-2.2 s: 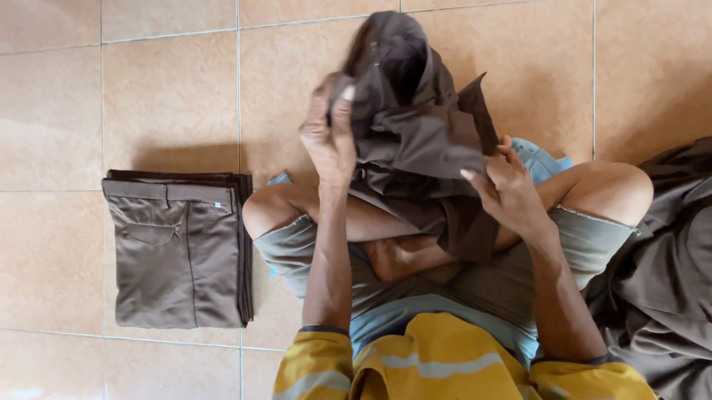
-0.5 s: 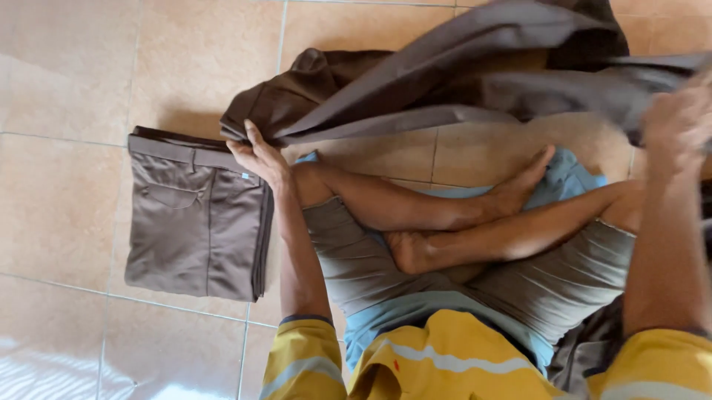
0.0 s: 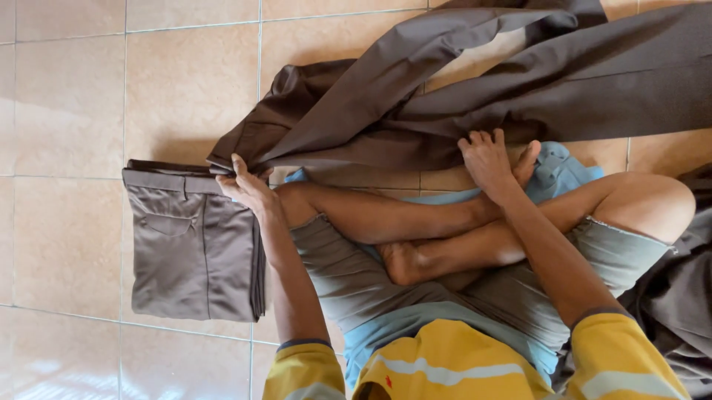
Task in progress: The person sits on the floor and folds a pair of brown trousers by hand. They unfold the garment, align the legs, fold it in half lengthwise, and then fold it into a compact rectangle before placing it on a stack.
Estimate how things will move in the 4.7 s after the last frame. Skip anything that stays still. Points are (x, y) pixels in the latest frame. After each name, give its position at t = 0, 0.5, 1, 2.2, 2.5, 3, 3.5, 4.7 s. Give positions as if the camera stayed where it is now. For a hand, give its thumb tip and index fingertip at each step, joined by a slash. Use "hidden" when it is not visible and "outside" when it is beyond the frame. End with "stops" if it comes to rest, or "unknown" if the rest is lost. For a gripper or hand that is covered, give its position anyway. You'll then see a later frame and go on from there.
brown trousers: (445, 100) (449, 119) (443, 126) (426, 120) (413, 117) (429, 117) (434, 116) (386, 130)
left hand: (233, 156)/(221, 173) (232, 163)/(227, 173) (229, 171)/(220, 187) (223, 171)/(217, 189) (222, 173)/(217, 191) (221, 175)/(221, 192) (222, 175)/(219, 196) (277, 113)/(278, 95)
right hand: (459, 158)/(462, 146) (490, 76)/(497, 59) (542, 23)/(537, 23) (450, 180)/(445, 183) (443, 186)/(449, 180) (455, 161)/(462, 157) (473, 164)/(471, 163) (419, 189)/(421, 164)

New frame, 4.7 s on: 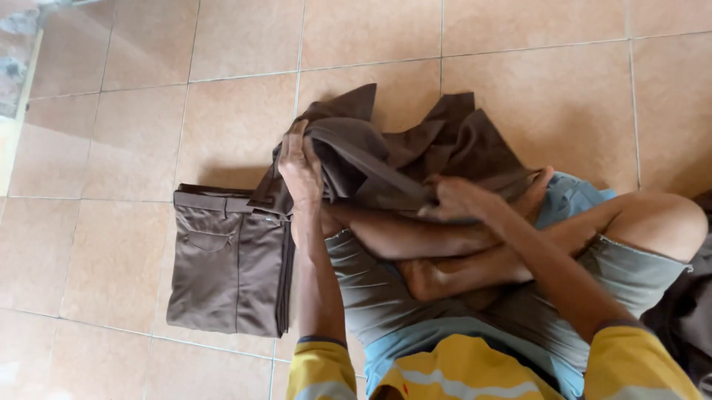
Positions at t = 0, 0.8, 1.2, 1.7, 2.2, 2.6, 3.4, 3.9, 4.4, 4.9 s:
brown trousers: (395, 156) (379, 164) (390, 157) (396, 156) (436, 67) (413, 132) (414, 138) (411, 137) (409, 142) (381, 138)
left hand: (304, 140)/(305, 125) (287, 182)/(290, 182) (274, 183)/(274, 179) (292, 173)/(292, 168) (272, 114)/(271, 96) (324, 179)/(330, 166) (386, 157)/(383, 144) (386, 150)/(362, 136) (393, 163)/(371, 138) (406, 174)/(387, 148)
right hand: (425, 208)/(427, 187) (493, 144)/(489, 140) (485, 186)/(486, 176) (552, 152)/(541, 138) (624, 71)/(602, 59) (562, 150)/(554, 141) (556, 138)/(566, 140) (560, 136)/(571, 141) (564, 130)/(572, 129) (498, 135)/(522, 125)

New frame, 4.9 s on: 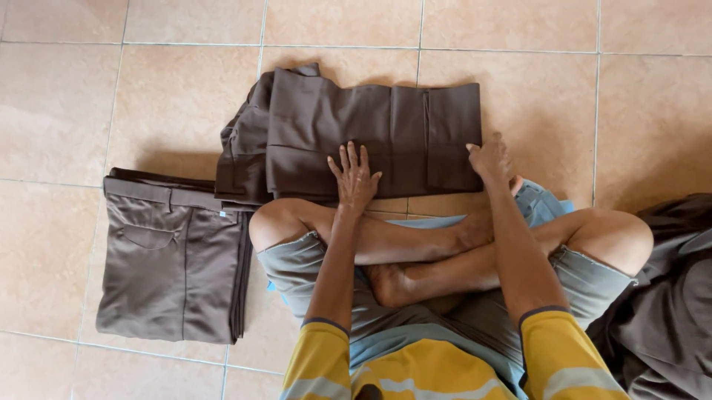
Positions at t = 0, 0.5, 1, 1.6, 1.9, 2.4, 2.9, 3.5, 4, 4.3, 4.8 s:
brown trousers: (356, 136) (403, 139) (403, 137) (370, 135) (405, 130) (441, 136) (440, 131) (444, 139) (442, 126) (441, 128) (428, 128)
left hand: (381, 176)/(363, 148) (396, 187)/(386, 154) (394, 191)/(387, 157) (392, 192)/(386, 156) (401, 182)/(392, 156) (394, 184)/(385, 158) (315, 131)/(303, 134) (379, 152)/(355, 148) (277, 123)/(254, 117) (375, 182)/(350, 154) (344, 167)/(327, 137)
right hand: (473, 143)/(496, 134) (576, 135)/(617, 127) (550, 129)/(550, 129) (502, 135)/(529, 128) (550, 125)/(568, 120) (468, 154)/(486, 137) (446, 165)/(476, 141) (446, 158)/(477, 139) (444, 160)/(476, 140) (445, 161)/(478, 140) (447, 153)/(473, 140)

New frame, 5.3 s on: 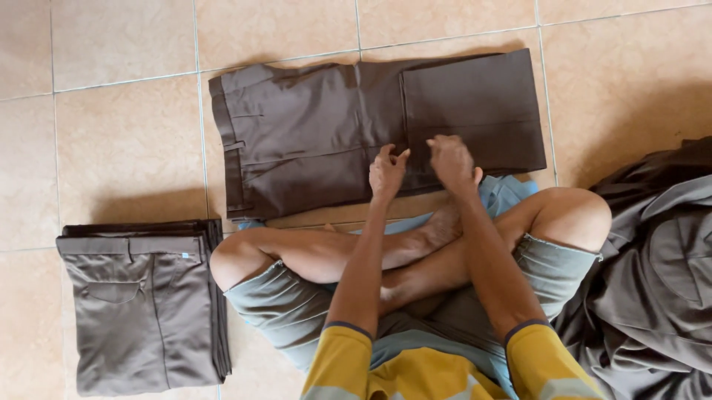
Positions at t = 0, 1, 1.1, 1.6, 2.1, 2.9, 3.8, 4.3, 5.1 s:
brown trousers: (378, 131) (362, 132) (363, 135) (303, 136) (345, 136) (328, 142) (331, 146) (334, 144) (327, 139)
left hand: (408, 148)/(395, 147) (387, 171)/(386, 154) (389, 172)/(387, 155) (259, 152)/(281, 151) (334, 153)/(326, 158) (274, 190)/(268, 191) (391, 196)/(350, 164) (394, 189)/(351, 164) (287, 169)/(257, 168)
right hand: (430, 139)/(436, 139) (507, 130)/(523, 132) (507, 116)/(520, 120) (328, 129)/(324, 116) (432, 138)/(444, 138) (390, 146)/(403, 140) (405, 94)/(400, 85) (417, 67)/(409, 52) (366, 160)/(383, 133)

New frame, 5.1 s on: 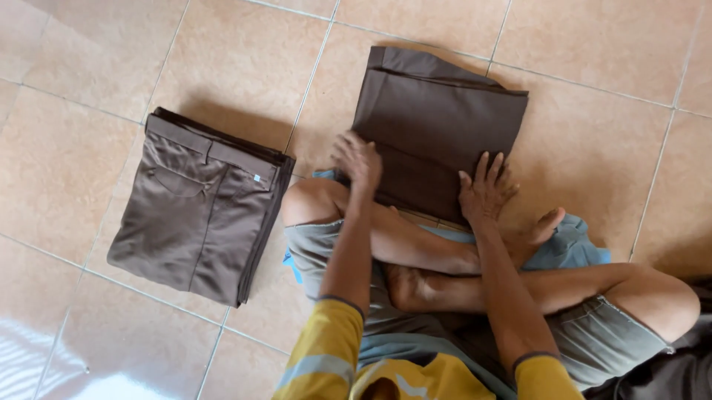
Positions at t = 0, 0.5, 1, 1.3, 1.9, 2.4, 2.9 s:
brown trousers: (434, 133) (438, 139) (465, 141) (450, 113) (460, 131) (463, 127) (469, 130)
left hand: (379, 146)/(353, 133) (380, 158)/(371, 139) (464, 240)/(462, 222) (447, 209)/(433, 181) (384, 160)/(369, 153) (406, 185)/(392, 178) (432, 188)/(414, 185)
right hand: (464, 167)/(491, 149) (450, 154)/(476, 150) (425, 125)/(433, 116) (483, 67)/(487, 39) (497, 187)/(513, 195) (542, 163)/(575, 162) (490, 173)/(510, 142)

